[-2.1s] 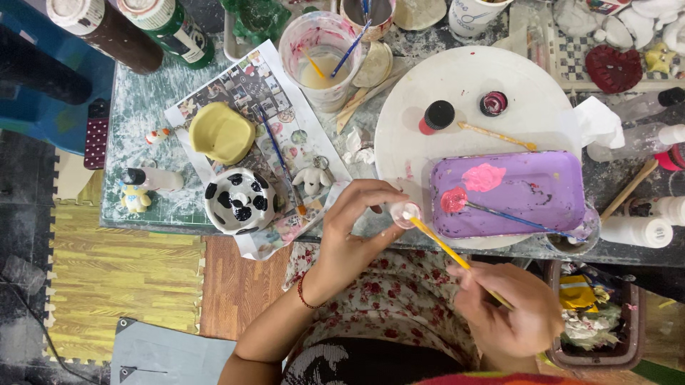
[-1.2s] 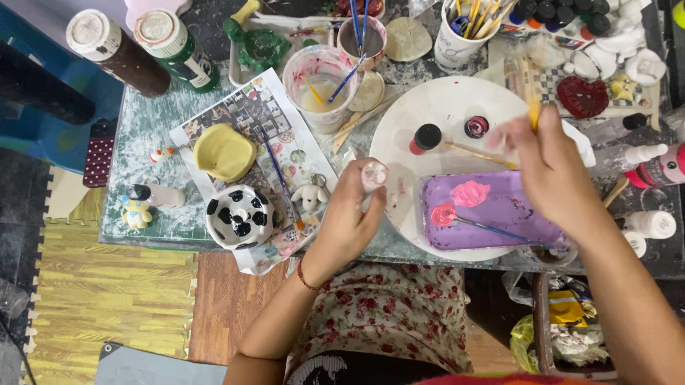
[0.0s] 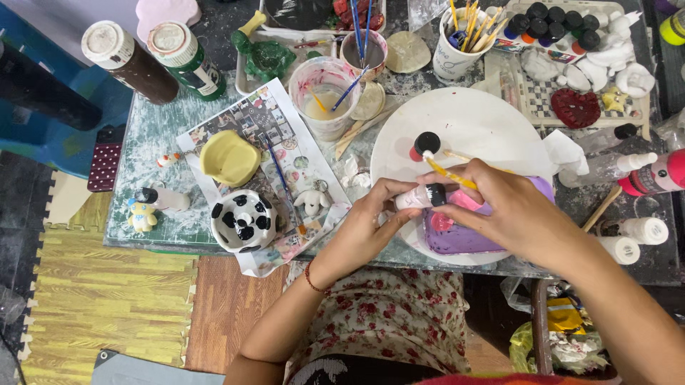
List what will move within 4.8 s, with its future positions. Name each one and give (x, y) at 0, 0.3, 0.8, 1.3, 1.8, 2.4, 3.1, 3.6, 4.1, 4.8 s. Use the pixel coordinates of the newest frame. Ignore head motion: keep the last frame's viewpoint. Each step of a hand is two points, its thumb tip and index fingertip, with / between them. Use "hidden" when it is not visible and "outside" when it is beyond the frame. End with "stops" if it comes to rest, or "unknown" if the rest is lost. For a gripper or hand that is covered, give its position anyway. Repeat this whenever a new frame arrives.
small white paint bottle: (413, 198) (419, 210) (392, 189) (338, 164) stops
black bottle cap: (437, 195) (440, 205) (412, 180) (337, 158) stops
yellow paintbrush: (454, 176) (441, 189) (473, 169) (472, 214) (468, 247) (450, 190) (441, 185) (419, 179) (355, 150) (316, 153)
blue paintbrush: (497, 229) (497, 229) (497, 229) (497, 229) (497, 229) (497, 229) (525, 228) (543, 236) (504, 74) (384, 29)
left hand: (417, 215)/(411, 188) (416, 223)/(420, 204) (398, 203)/(394, 181) (346, 173)/(332, 143) (414, 241)/(411, 218) (431, 202)/(435, 189) (430, 191)/(426, 187) (395, 192)/(396, 196) (341, 175)/(352, 182) (326, 174)/(335, 186)
right hand: (443, 215)/(457, 179) (444, 222)/(446, 188) (455, 221)/(482, 172) (499, 231)/(505, 238) (479, 271)/(492, 260) (519, 252)/(532, 243) (533, 250)/(541, 241) (574, 258)/(577, 258) (559, 82)/(547, 89) (401, 8)/(399, 14)

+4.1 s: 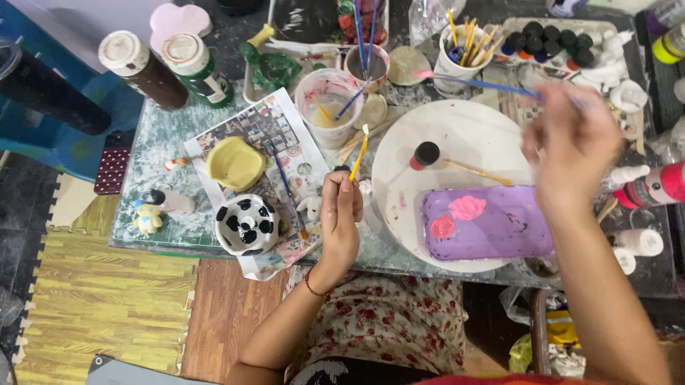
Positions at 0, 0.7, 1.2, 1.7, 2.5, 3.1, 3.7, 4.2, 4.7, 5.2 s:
yellow paintbrush: (359, 159) (320, 161) (360, 169) (348, 192) (289, 180) (325, 155) (361, 170) (343, 177) (333, 181) (327, 185)
blue paintbrush: (503, 89) (387, 44) (394, 37) (390, 35) (416, 29) (477, 190) (487, 203) (487, 196) (494, 187) (488, 189)
crumpled white tissue: (365, 187) (365, 187) (365, 193) (365, 198) (354, 199) (405, 207) (429, 236) (413, 239) (403, 247) (378, 216)
left hand: (344, 183)/(355, 190) (330, 182)/(338, 193) (367, 196)/(348, 179) (364, 207)/(350, 198) (347, 196)/(321, 203) (383, 199)/(350, 196) (415, 238)/(373, 216) (400, 242)/(361, 221) (388, 243)/(347, 225) (373, 223)/(349, 209)
right hand: (556, 97)/(545, 103) (404, 24)/(402, 30) (402, 9)/(401, 16) (406, 7)/(402, 16) outside/(448, 3) (551, 156)/(531, 176) (539, 183)/(528, 185) (538, 170)/(523, 180) (560, 140)/(537, 163) (565, 169)/(547, 174)

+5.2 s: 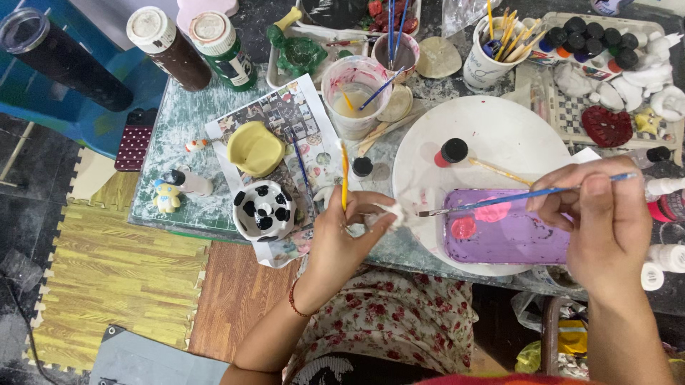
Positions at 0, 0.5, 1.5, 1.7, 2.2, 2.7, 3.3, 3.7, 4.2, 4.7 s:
yellow paintbrush: (345, 180) (363, 194) (383, 152) (430, 176) (477, 198) (470, 202) (472, 202) (473, 200) (482, 203) (465, 207)
blue paintbrush: (524, 196) (560, 213) (499, 107) (589, 201) (563, 277) (540, 264) (534, 262) (532, 262) (546, 262) (541, 262)
crumpled white tissue: (395, 215) (381, 216) (381, 216) hidden hidden hidden hidden hidden hidden hidden
left hand: (389, 221)/(366, 206) (366, 213)/(359, 209) (354, 178)/(362, 156) (398, 196)/(409, 168) (458, 206)/(446, 206) (455, 214)/(444, 210) (458, 217)/(445, 211) (458, 216)/(448, 208) (464, 209)/(453, 202) (445, 212)/(436, 210)
right hand: (599, 179)/(577, 183) (608, 224)/(612, 228) (525, 118)/(529, 116) (653, 244)/(643, 237) (604, 308)/(606, 305) (565, 286)/(574, 287) (551, 282)/(564, 284) (551, 279)/(564, 281) (570, 282)/(579, 283) (562, 281)/(571, 284)

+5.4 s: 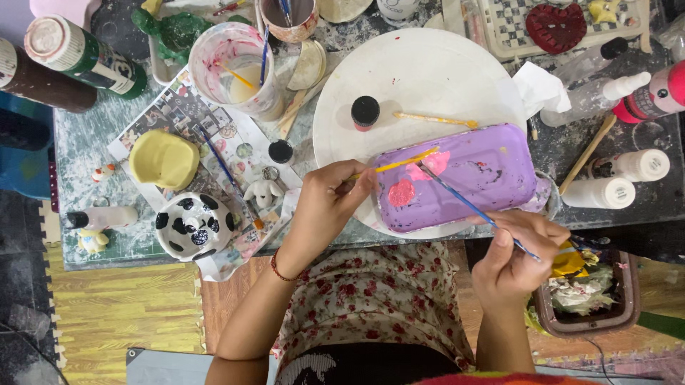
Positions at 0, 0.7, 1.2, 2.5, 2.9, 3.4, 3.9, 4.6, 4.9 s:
blue paintbrush: (478, 212) (484, 212) (478, 226) (481, 227) (472, 222) (478, 216) (481, 218) (484, 214) (489, 219)
right hand: (499, 225)/(510, 223) (509, 230)/(514, 224) (496, 244)/(505, 242) (500, 250)/(510, 242) (486, 237)/(492, 236) (494, 236)/(500, 226) (498, 224)/(498, 225) (497, 227)/(503, 225) (505, 231)/(513, 227)

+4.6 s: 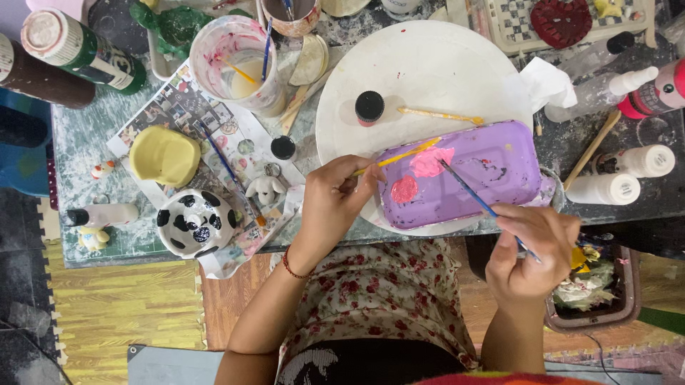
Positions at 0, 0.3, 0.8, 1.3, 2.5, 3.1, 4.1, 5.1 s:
yellow paintbrush: (398, 158) (398, 158) (398, 158) (398, 159) (398, 159) (399, 160) (400, 167) (368, 164)
blue paintbrush: (489, 211) (494, 216) (499, 219) (491, 220) (488, 225) (490, 226) (488, 219) (496, 229)
left hand: (374, 173)/(377, 174) (374, 173)/(377, 173) (374, 174)/(377, 173) (375, 175)/(378, 173) (376, 174)/(379, 174) (376, 174)/(379, 174) (376, 184)/(379, 182) (351, 186)/(354, 168)
right hand: (503, 224)/(508, 222) (511, 228)/(519, 224) (515, 236)/(522, 227) (511, 244)/(517, 230) (508, 242)/(512, 233) (507, 239)/(510, 235) (508, 238)/(516, 232) (516, 254)/(527, 243)

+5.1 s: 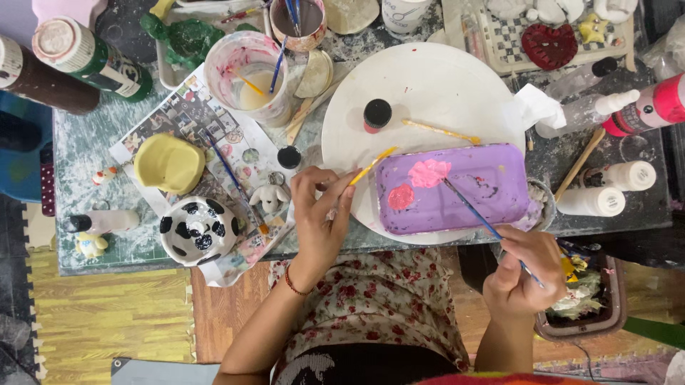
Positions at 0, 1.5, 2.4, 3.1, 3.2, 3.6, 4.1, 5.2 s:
yellow paintbrush: (370, 167) (345, 143) (339, 113) (339, 113) (339, 113) (339, 113) (339, 113) hidden
blue paintbrush: (491, 230) (477, 223) (488, 222) (469, 201) (478, 205) (461, 197) (469, 205) (244, 73)
purple palette tray: (453, 189) (442, 189) (438, 189) (421, 184) (421, 186) (413, 188) (412, 187) (404, 192)
left hand: (353, 188)/(357, 170) (342, 185)/(324, 155) (371, 213)/(360, 189) (360, 209)/(368, 196) (365, 212)/(367, 199) (370, 212)/(360, 197) (368, 209)/(356, 194) (329, 188)/(303, 172)
right hand: (511, 253)/(520, 243) (494, 244)/(502, 234) (514, 244)/(521, 234) (490, 212)/(490, 212) (504, 214)/(507, 211) (481, 212)/(484, 210) (487, 219)/(492, 216) (239, 73)/(241, 64)

